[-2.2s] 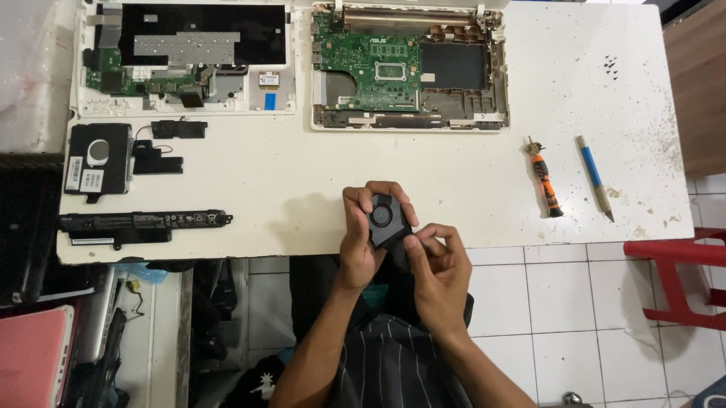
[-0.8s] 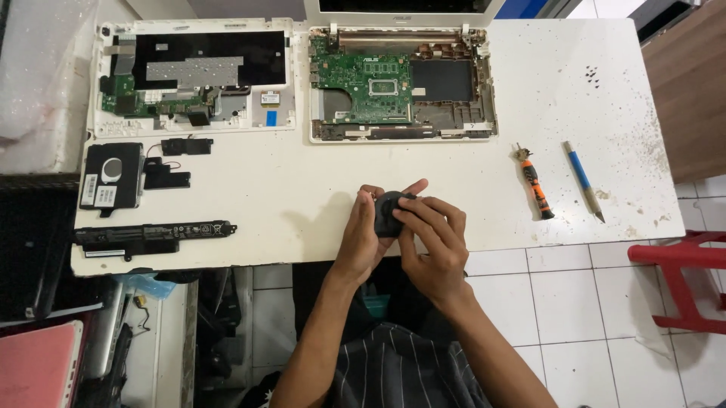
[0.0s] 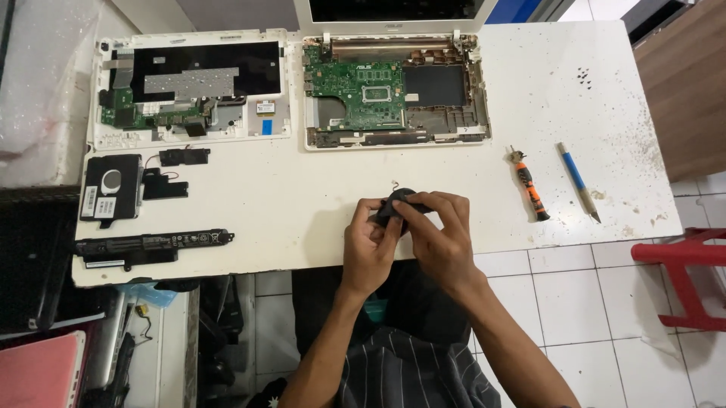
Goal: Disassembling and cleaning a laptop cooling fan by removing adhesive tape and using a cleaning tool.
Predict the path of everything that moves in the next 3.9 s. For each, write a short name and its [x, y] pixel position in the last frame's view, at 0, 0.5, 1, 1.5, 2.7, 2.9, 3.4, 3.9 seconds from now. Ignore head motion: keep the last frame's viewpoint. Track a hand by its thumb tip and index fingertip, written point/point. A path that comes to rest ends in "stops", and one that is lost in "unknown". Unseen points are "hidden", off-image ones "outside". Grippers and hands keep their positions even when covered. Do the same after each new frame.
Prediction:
small black cleaning cloth: [406, 199] [415, 195] [434, 184] [419, 205] [412, 194] [421, 205] [422, 217] [425, 208]
left hand: [397, 217]/[395, 213] [399, 217]/[394, 216] [393, 218]/[390, 217] [400, 212]/[397, 209] [395, 211]/[390, 204] [387, 209]/[382, 203] [383, 207]/[379, 202] [393, 206]/[383, 193]
right hand: [409, 206]/[397, 205] [428, 190]/[406, 196] [453, 184]/[442, 178] [419, 208]/[410, 206] [416, 198]/[395, 194] [429, 211]/[405, 204] [420, 221]/[406, 218] [422, 216]/[409, 206]

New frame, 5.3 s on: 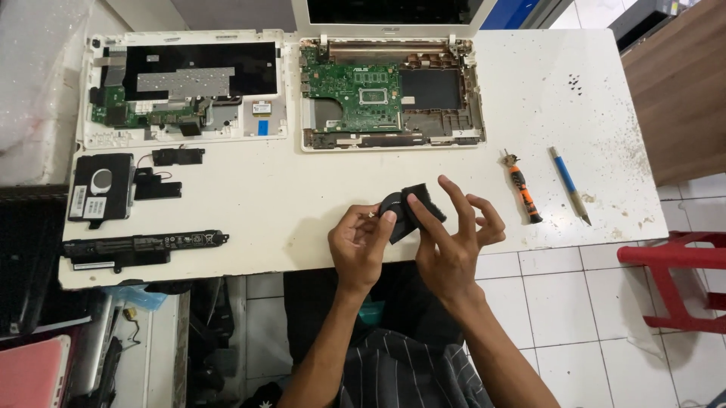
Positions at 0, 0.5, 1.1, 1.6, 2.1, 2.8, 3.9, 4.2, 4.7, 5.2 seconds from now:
black laptop cooling fan: [395, 216] [420, 234] [426, 255] [421, 271] [408, 277] [440, 318] [440, 339] [434, 319] [410, 264] [388, 249]
small black cleaning cloth: [422, 205] [438, 248] [439, 271] [448, 268] [456, 282] [480, 341] [537, 336] [457, 326] [441, 276] [418, 274]
left hand: [392, 213]/[386, 213] [428, 237]/[420, 247] [419, 272]/[410, 283] [426, 279]/[418, 276] [406, 287]/[393, 277] [421, 325]/[430, 326] [422, 339]/[425, 340] [425, 323]/[427, 320] [403, 270]/[389, 263] [381, 250]/[373, 246]
right hand: [434, 213]/[408, 202] [426, 245]/[414, 249] [443, 278]/[413, 276] [449, 263]/[438, 265] [461, 285]/[443, 279] [555, 383]/[462, 312] [521, 320]/[533, 320] [482, 316]/[470, 313] [468, 268]/[462, 260] [438, 266]/[434, 265]

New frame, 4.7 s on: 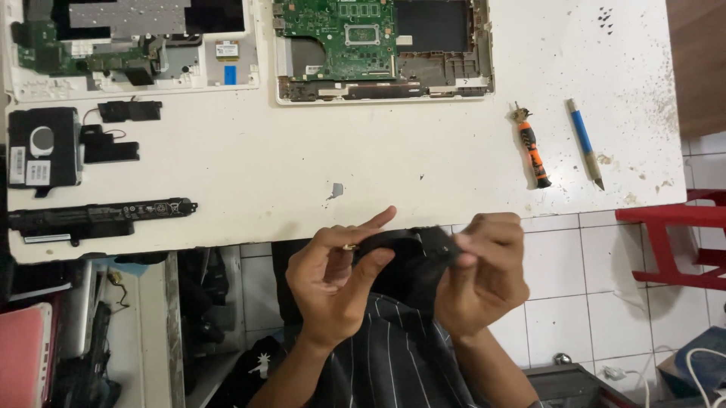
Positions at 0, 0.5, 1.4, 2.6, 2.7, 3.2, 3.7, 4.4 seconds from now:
black laptop cooling fan: [397, 245] [372, 229] [372, 232] [408, 307] [411, 304] [421, 299] [396, 320] [386, 244]
small black cleaning cloth: [433, 261] [406, 256] [413, 232] [470, 271] [464, 280] [447, 313] [492, 289] [431, 240]
left hand: [389, 252]/[373, 243] [363, 231]/[354, 223] [395, 222]/[385, 218] [433, 304]/[416, 305] [430, 303]/[415, 305] [417, 321]/[403, 329] [423, 318]/[406, 305] [392, 251]/[366, 222]
right hand: [465, 253]/[459, 242] [431, 245]/[426, 244] [415, 221]/[419, 215] [447, 318]/[448, 288] [467, 300]/[440, 299] [441, 321]/[435, 322] [501, 292]/[501, 297] [418, 241]/[422, 231]

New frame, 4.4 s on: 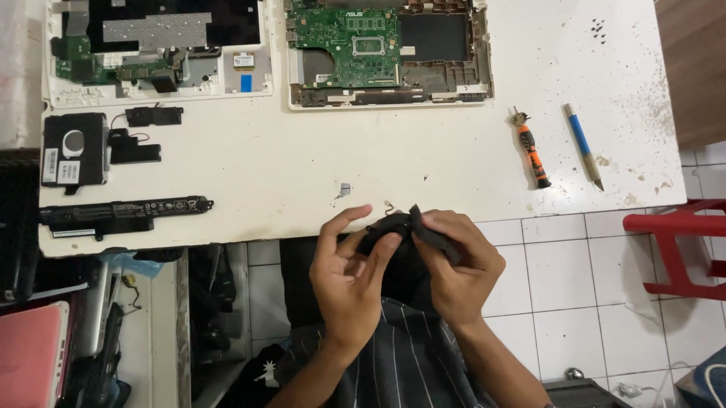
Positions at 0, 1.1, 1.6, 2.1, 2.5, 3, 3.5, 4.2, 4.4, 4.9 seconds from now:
black laptop cooling fan: [389, 232] [426, 238] [391, 206] [367, 155] [362, 159] [370, 171] [367, 176] [365, 182] stops
small black cleaning cloth: [433, 236] [460, 224] [418, 195] [412, 180] stops
blue-handled craft knife: [583, 145] [583, 145] [583, 145] [583, 145] [585, 140] [485, 191] [447, 189] stops
left hand: [395, 238]/[370, 212] [402, 266]/[408, 253] [403, 206]/[390, 200] [361, 149]/[341, 159] [353, 152]/[329, 172] [368, 171]/[358, 165] [369, 176]/[369, 173] [371, 181]/[377, 168] [374, 187]/[382, 170] [374, 186]/[384, 170]
right hand: [419, 231]/[423, 220] [444, 220]/[456, 208] [400, 191]/[412, 180] [532, 159]/[541, 144] [587, 148]/[599, 160] [461, 200]/[467, 194] [416, 199]/[424, 187] [410, 191]/[418, 186] stops

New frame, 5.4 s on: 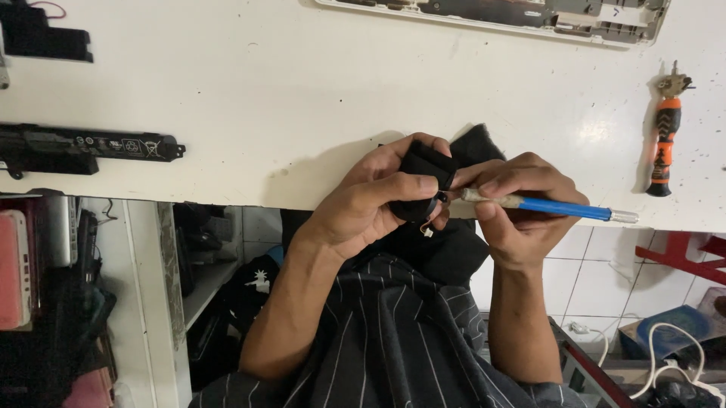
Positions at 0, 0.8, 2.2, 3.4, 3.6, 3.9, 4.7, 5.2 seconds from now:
left hand: [436, 190]/[453, 157] [439, 193]/[457, 159] [441, 202]/[449, 179] [438, 224]/[448, 186] [437, 222]/[448, 190] [438, 220]/[448, 192] [443, 227]/[449, 197] [444, 223]/[447, 196]
right hand: [474, 199]/[487, 192] [476, 204]/[494, 194] [470, 213]/[485, 202] [476, 208]/[488, 196] [473, 205]/[489, 195] [480, 214]/[492, 202] stops

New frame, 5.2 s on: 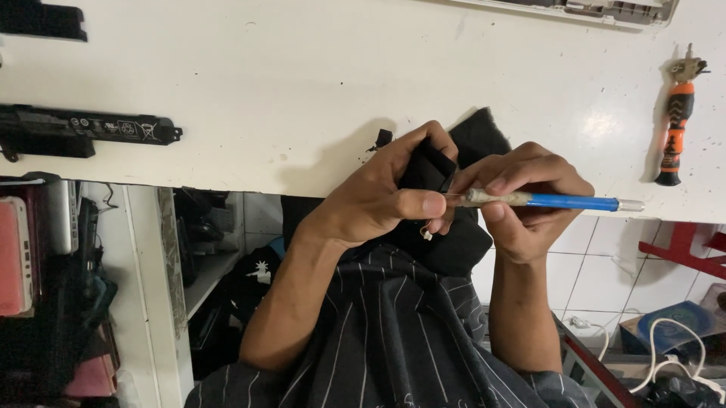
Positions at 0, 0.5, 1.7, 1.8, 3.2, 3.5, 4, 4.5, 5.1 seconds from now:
black laptop cooling fan: [427, 178] [427, 180] [429, 179] [428, 179] [428, 179] [428, 183] [440, 194] [442, 191] [422, 188]
blue-handled craft knife: [544, 201] [543, 201] [542, 197] [542, 198] [543, 210] [548, 217] [701, 184] outside outside
left hand: [449, 209]/[452, 182] [443, 207]/[459, 187] [444, 209]/[458, 189] [443, 208]/[457, 189] [445, 201]/[445, 186] [443, 208]/[442, 186] [466, 223]/[457, 189] [467, 222]/[437, 191] [431, 205]/[428, 173]
right hand: [481, 202]/[494, 188] [481, 205]/[493, 191] [477, 198]/[490, 186] [476, 198]/[487, 186] [483, 203]/[489, 191] [487, 210]/[494, 196] outside outside [473, 186]/[525, 144]

